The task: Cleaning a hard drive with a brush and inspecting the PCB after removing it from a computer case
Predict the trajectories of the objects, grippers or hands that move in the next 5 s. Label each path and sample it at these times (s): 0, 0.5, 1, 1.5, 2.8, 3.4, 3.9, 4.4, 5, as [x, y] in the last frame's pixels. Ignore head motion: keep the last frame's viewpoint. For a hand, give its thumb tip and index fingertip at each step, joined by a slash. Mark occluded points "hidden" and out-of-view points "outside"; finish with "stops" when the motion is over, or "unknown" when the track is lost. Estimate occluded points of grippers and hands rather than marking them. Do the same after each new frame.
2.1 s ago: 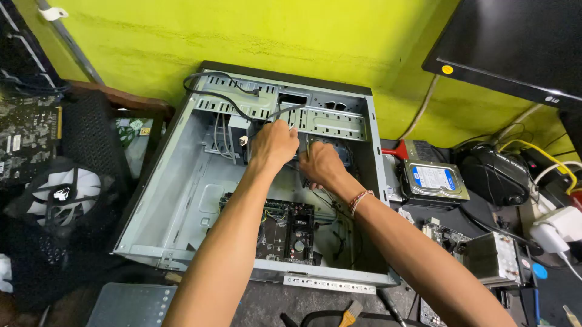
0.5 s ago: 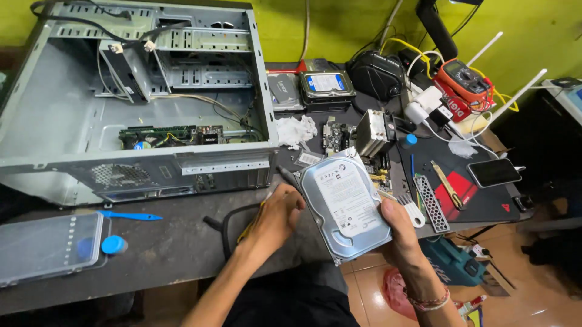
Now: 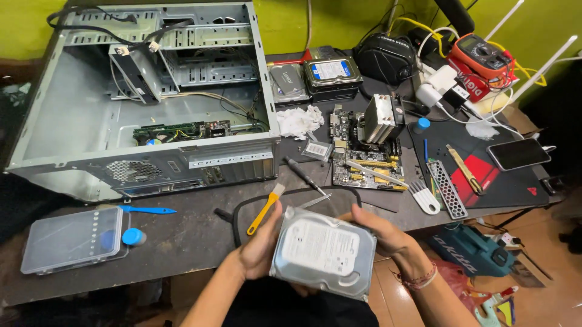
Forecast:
silver hard drive with white label and green circuit board: [323, 253] [251, 246] [215, 233] [212, 228] [234, 227] [237, 236] [232, 241] [233, 238] [230, 233]
small brush with yellow handle: [265, 210] [265, 210] [266, 204] [284, 208] [250, 244] [291, 204] [307, 196] [298, 200] [292, 201]
left hand: [277, 202]/[324, 222] [221, 242]/[280, 230] [165, 215]/[239, 204] [171, 211]/[230, 196] [207, 212]/[265, 214] [214, 220]/[260, 228] [208, 216]/[263, 229] [212, 212]/[263, 227] [201, 203]/[261, 218]
right hand: [352, 209]/[323, 230] [301, 196]/[301, 219] [260, 227]/[259, 221] [273, 218]/[278, 209] [244, 239]/[235, 250] [289, 199]/[278, 205] [305, 198]/[290, 200] [296, 201]/[282, 206] [288, 202]/[277, 205]

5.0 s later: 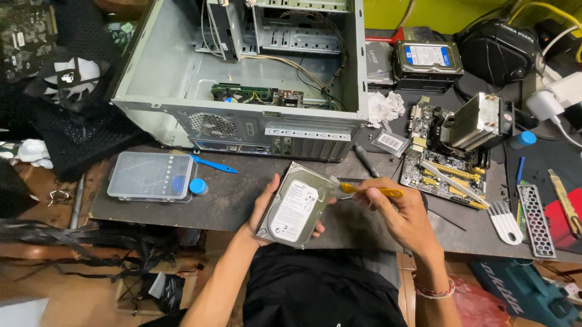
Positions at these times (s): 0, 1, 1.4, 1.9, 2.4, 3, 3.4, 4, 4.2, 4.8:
silver hard drive with white label and green circuit board: [296, 206] [289, 195] [293, 195] [299, 208] stops
small brush with yellow handle: [366, 190] [341, 207] [315, 229] [335, 198] [321, 214] [350, 190] [350, 189] [351, 186] [353, 186] [359, 187]
left hand: [276, 169]/[329, 199] [267, 163]/[312, 171] [271, 168]/[319, 174] [288, 178]/[322, 200] [290, 190]/[314, 212] [288, 192]/[324, 207] [288, 195]/[323, 209] [291, 187]/[328, 202] stops
right hand: [370, 190]/[355, 191] [341, 205]/[327, 207] [318, 231]/[304, 231] [336, 205]/[320, 194] [327, 215]/[311, 210] [354, 194]/[339, 186] [355, 193]/[340, 185] [355, 190]/[342, 184] [358, 187]/[344, 184] [365, 183]/[351, 183]

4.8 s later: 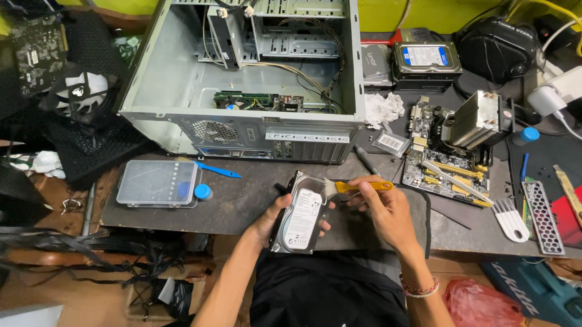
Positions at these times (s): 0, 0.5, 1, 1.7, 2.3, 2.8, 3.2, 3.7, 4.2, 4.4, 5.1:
silver hard drive with white label and green circuit board: [301, 213] [303, 215] [303, 221] [319, 230] [323, 223] [328, 227] [319, 225] [292, 236] [296, 223] [293, 205] [294, 202]
small brush with yellow handle: [358, 187] [374, 181] [365, 192] [399, 189] [395, 193] [398, 203] [401, 204] [384, 198] [368, 208] [362, 239] [343, 245]
left hand: [292, 187]/[330, 203] [292, 194]/[331, 207] [290, 210]/[329, 215] [326, 276]/[331, 195] [334, 259]/[324, 184] [338, 261]/[330, 190] [317, 261]/[328, 190] [254, 220]/[323, 195] [255, 199]/[323, 174] [250, 185]/[308, 154] [255, 185]/[303, 164]
right hand: [363, 183]/[350, 184] [376, 179]/[364, 175] [373, 189]/[357, 192] [412, 182]/[390, 189] [410, 193]/[386, 189] [410, 196]/[388, 205] [415, 205]/[390, 203] [401, 209]/[376, 199] [385, 212]/[358, 208] [371, 220]/[355, 241] [352, 249]/[329, 247]

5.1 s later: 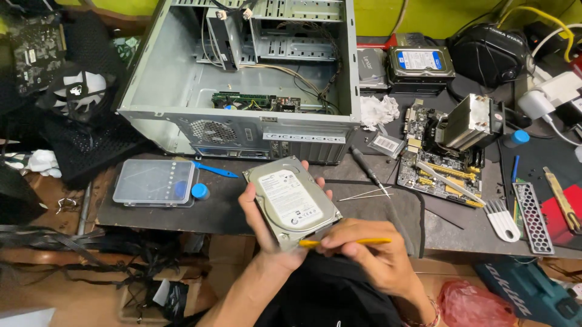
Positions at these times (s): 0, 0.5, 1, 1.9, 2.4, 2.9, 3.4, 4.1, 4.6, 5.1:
silver hard drive with white label and green circuit board: [291, 202] [292, 208] [321, 234] [318, 232] [321, 236] [326, 247] [329, 249] [323, 251] [321, 249] [313, 247]
small brush with yellow handle: [338, 243] [366, 230] [369, 203] [369, 212] [371, 223] [385, 230] [387, 239] [394, 205] stops
left hand: [252, 184]/[299, 165] [259, 183]/[299, 179] [299, 217]/[310, 182] [290, 208]/[332, 186] [301, 230]/[313, 182] [314, 230]/[347, 192] [315, 234]/[350, 195] [302, 235]/[348, 194] [294, 238]/[346, 195] [281, 227]/[341, 192]
right hand: [347, 246]/[324, 245] [378, 226]/[359, 231] [382, 204]/[362, 199] [380, 202]/[358, 211] [380, 218]/[363, 220] [395, 235]/[383, 237] [395, 242]/[381, 242] [394, 202]/[383, 206] stops

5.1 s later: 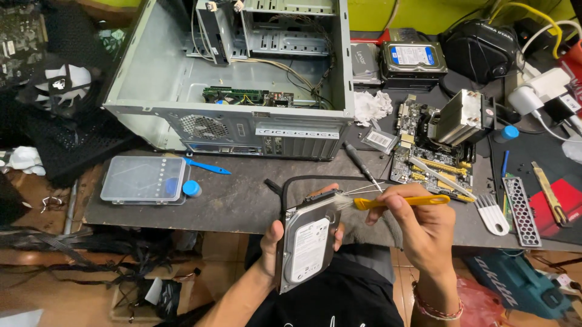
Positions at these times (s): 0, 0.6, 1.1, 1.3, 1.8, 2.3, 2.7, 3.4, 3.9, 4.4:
silver hard drive with white label and green circuit board: [308, 243] [307, 241] [302, 235] [302, 235] [302, 235] [304, 235] [300, 234] [309, 210] [292, 209] [293, 215]
small brush with yellow handle: [391, 202] [388, 201] [379, 206] [378, 207] [379, 207] [386, 201] [375, 209] [341, 252] [349, 237] [358, 209]
left hand: [275, 224]/[336, 187] [274, 222]/[337, 186] [263, 212]/[324, 179] [264, 211]/[326, 179] [265, 211]/[326, 181] [266, 211]/[328, 182] [261, 207]/[326, 179] [264, 175]/[334, 170] [244, 177]/[312, 169] [245, 181]/[302, 160]
right hand: [392, 197]/[380, 200] [387, 196]/[377, 205] [375, 200]/[369, 212] [373, 201]/[368, 215] [373, 200]/[368, 215] [387, 197]/[375, 203] [376, 203]/[363, 214] [339, 253]/[322, 258] [347, 238]/[332, 245] [360, 214]/[343, 208]

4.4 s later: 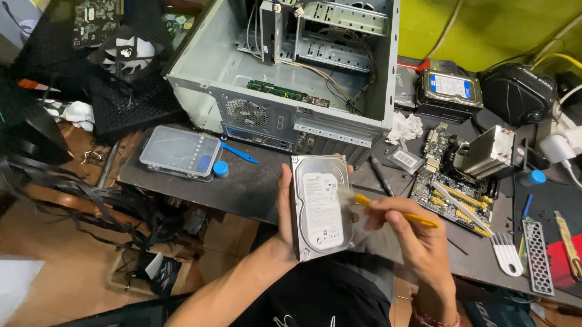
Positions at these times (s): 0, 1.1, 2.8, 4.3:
silver hard drive with white label and green circuit board: [322, 206] [348, 209] [356, 199] [323, 188]
small brush with yellow handle: [387, 210] [405, 204] [412, 200] [370, 209]
left hand: [284, 165]/[339, 157] [313, 188]/[321, 164] unknown
right hand: [389, 214]/[372, 207] [368, 213]/[389, 204] [377, 203]/[398, 196] [362, 204]/[362, 218]

